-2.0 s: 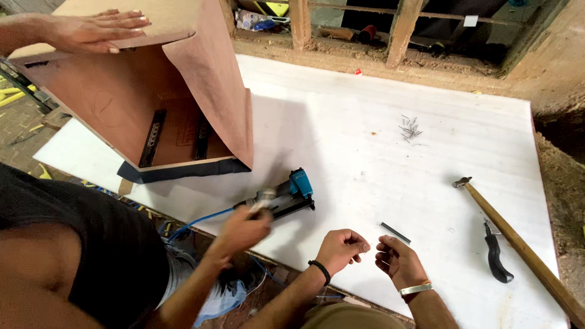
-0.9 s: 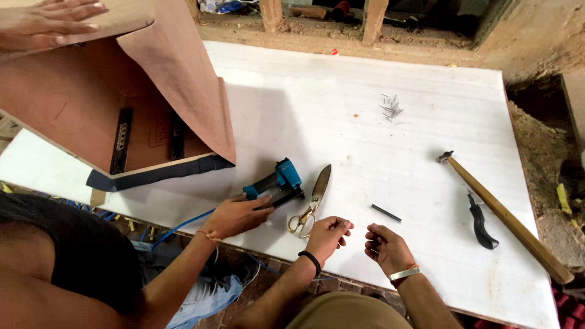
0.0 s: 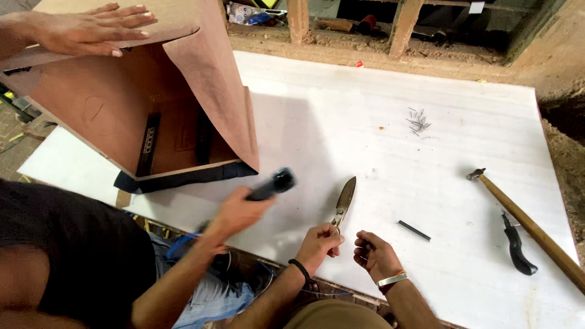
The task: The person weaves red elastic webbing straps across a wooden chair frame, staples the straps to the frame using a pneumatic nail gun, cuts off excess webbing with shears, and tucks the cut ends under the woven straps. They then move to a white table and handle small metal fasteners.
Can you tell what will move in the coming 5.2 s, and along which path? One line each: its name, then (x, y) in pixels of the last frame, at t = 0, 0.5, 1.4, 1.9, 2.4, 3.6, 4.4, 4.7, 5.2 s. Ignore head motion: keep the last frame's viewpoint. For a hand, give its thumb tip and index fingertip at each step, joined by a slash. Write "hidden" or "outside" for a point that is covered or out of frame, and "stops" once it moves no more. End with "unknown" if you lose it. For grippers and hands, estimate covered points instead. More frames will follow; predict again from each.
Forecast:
small thin metal fasteners: (342, 239) (344, 236) (358, 240) (366, 242) (372, 241) (376, 250) (390, 258) (390, 258) (422, 278)
left hand: (341, 236)/(334, 243) (342, 232)/(343, 243) (355, 241)/(356, 242) (362, 240)/(365, 244) (365, 238)/(371, 242) (375, 253)/(374, 247) (393, 263)/(390, 251) (389, 259)/(383, 249) (420, 283)/(416, 269)
right hand: (364, 233)/(360, 238) (363, 235)/(358, 239) (369, 234)/(364, 237) (377, 238)/(373, 243) (383, 236)/(379, 241) (387, 241)/(383, 245) (395, 254)/(390, 257) (397, 256)/(391, 259) (427, 275)/(422, 278)

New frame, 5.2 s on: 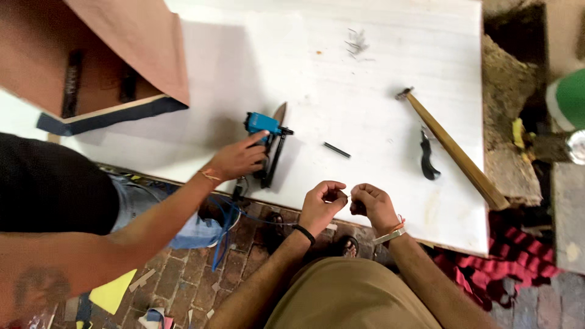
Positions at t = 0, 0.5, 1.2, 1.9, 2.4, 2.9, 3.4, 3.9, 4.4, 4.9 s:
small thin metal fasteners: (348, 195) (419, 204) (419, 203) (362, 251) (361, 230) (339, 199) (311, 176) (310, 169) (326, 170) (316, 185)
left hand: (344, 198)/(342, 187) (373, 218)/(372, 211) (354, 233)/(357, 232) (361, 260)/(359, 250) (359, 235)/(358, 230) (338, 202)/(338, 202) (306, 176)/(306, 178) (303, 168)/(305, 170) (323, 176)/(326, 165) (314, 190)/(312, 186)
right hand: (353, 192)/(350, 196) (419, 202)/(419, 202) (421, 203)/(424, 202) (365, 247)/(359, 243) (367, 227)/(362, 226) (343, 198)/(342, 199) (316, 171)/(319, 185) (323, 168)/(321, 165) (327, 173)/(330, 159) (320, 181)/(318, 174)

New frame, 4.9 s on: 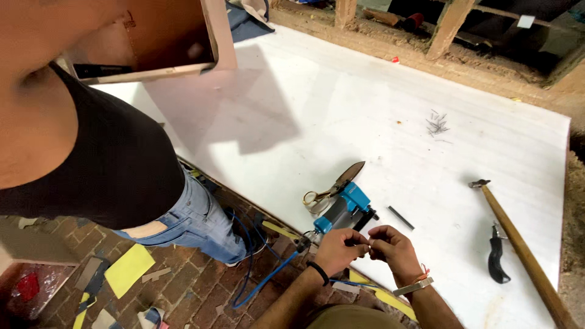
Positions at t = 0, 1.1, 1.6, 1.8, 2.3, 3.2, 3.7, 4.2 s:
small thin metal fasteners: (368, 244) (396, 249) (434, 320) outside outside outside outside outside
left hand: (367, 248)/(364, 244) (391, 250)/(393, 244) (431, 321)/(431, 316) outside outside outside outside outside
right hand: (373, 241)/(372, 233) outside outside outside outside outside outside outside

